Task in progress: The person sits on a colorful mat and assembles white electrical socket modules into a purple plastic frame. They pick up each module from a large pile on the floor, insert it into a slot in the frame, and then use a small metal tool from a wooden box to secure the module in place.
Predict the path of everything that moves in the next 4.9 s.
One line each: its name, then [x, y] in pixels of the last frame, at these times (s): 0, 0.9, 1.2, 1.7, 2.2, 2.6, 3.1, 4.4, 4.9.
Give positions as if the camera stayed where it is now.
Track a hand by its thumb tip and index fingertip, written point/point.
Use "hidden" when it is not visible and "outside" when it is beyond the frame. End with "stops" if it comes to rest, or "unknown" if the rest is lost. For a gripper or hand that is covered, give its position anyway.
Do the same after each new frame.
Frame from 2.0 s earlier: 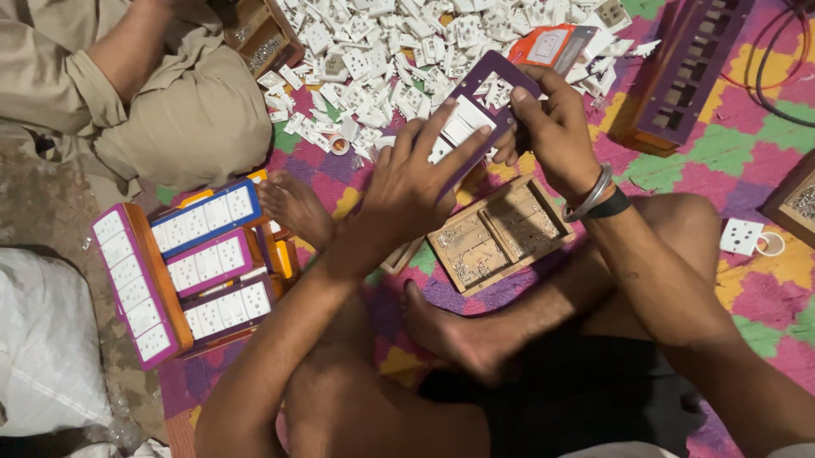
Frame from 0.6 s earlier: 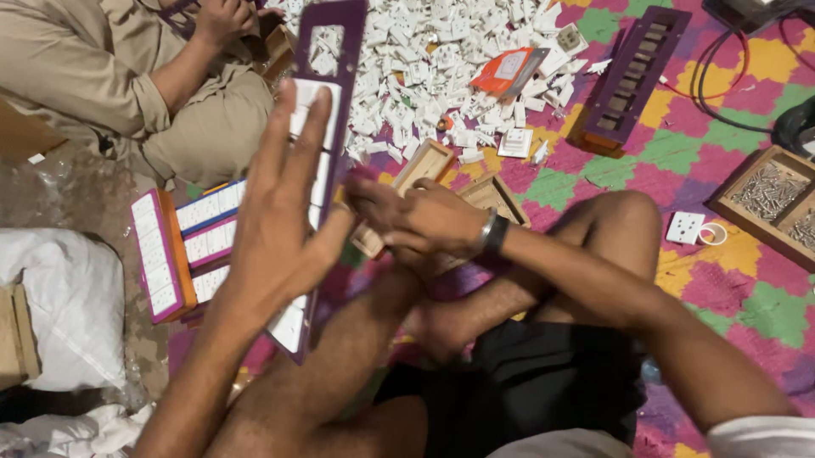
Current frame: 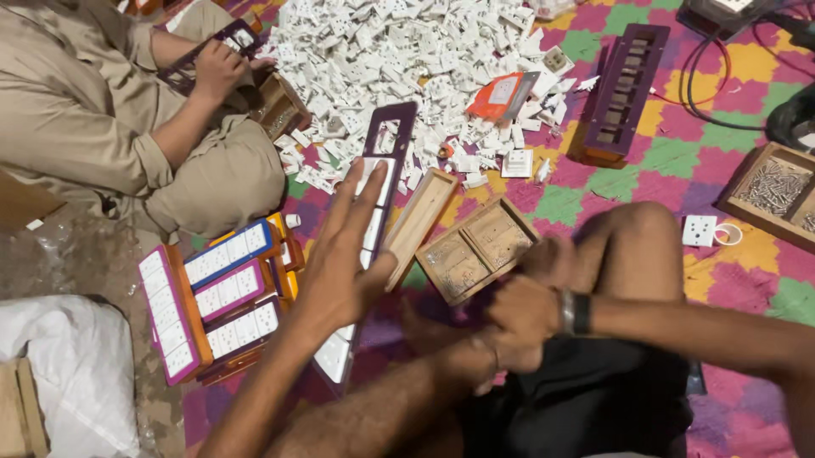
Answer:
purple frame with white socket modules: [364, 247] [397, 229] [404, 246] [420, 250] [434, 256] [430, 228] stops
left hand: [388, 258]/[380, 168] [375, 234]/[390, 196] [386, 254]/[398, 220] [402, 256]/[411, 223] [423, 248]/[433, 213] [414, 235]/[430, 202] [421, 240]/[441, 205] [412, 235]/[435, 215] [411, 236]/[440, 218]
right hand: [481, 345]/[503, 323] [503, 339]/[520, 334] [512, 260]/[520, 255] [505, 265]/[487, 250] [510, 263]/[500, 253] [502, 235]/[501, 233] [452, 185]/[455, 179] [453, 213]/[441, 191] [451, 217]/[444, 202]

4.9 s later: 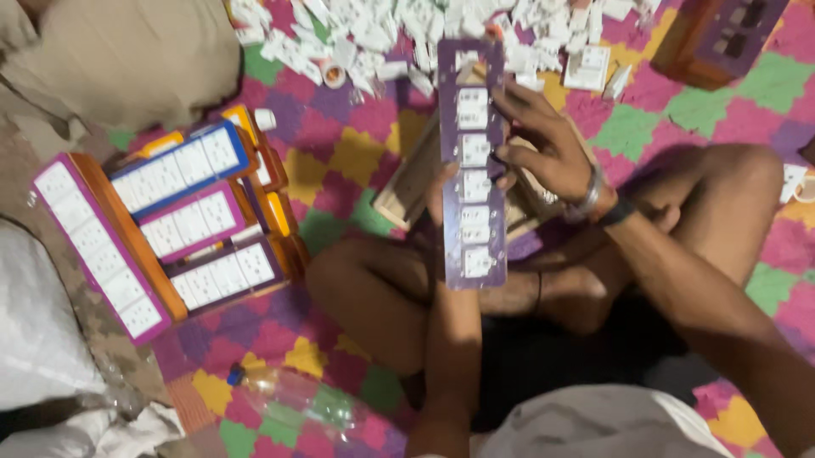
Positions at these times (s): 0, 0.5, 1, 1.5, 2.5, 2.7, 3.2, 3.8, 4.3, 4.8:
purple frame with white socket modules: [474, 164] [469, 172] [467, 176] [476, 170] [472, 165] [472, 165] [469, 173] [458, 172] [463, 173] [454, 174]
left hand: [449, 165]/[491, 143] [446, 166]/[483, 142] [447, 168]/[483, 146] [458, 162]/[491, 137] [455, 174]/[487, 144] [455, 172]/[487, 140] [447, 159]/[484, 141] [438, 157]/[470, 135] [439, 155]/[465, 132] [430, 160]/[459, 133]
right hand: [510, 146]/[501, 122] [542, 189]/[552, 186] [533, 190]/[536, 183] [538, 185]/[541, 177] [501, 122]/[505, 111] [497, 121]/[503, 108] [493, 119]/[492, 109] [490, 151]/[479, 138] [488, 156]/[477, 115] [513, 150]/[514, 143]

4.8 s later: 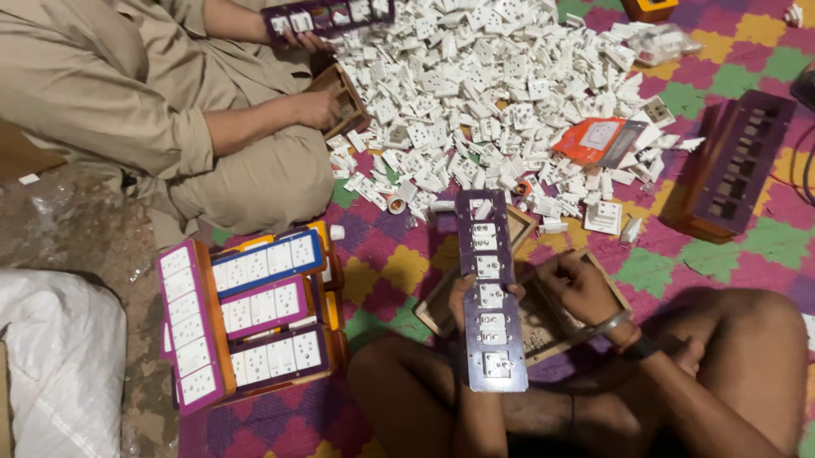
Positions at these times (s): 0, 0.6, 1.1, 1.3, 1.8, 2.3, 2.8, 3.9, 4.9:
purple frame with white socket modules: [489, 289] [500, 289] [497, 291] [499, 292] [502, 293] [503, 296] [505, 297] [514, 291] [520, 297]
left hand: [470, 275]/[495, 256] [484, 277]/[507, 257] [480, 279]/[501, 258] [481, 277]/[508, 261] [486, 281]/[514, 264] [487, 283]/[518, 276] [491, 285]/[521, 271] [504, 286]/[530, 273] [515, 285]/[532, 274]
right hand: [542, 276]/[543, 272] [562, 320]/[564, 312] [569, 320]/[565, 309] [565, 319]/[566, 308] [570, 319]/[565, 312] [573, 314]/[572, 290] [572, 312]/[576, 298] [507, 230]/[509, 229] [516, 235]/[522, 230]

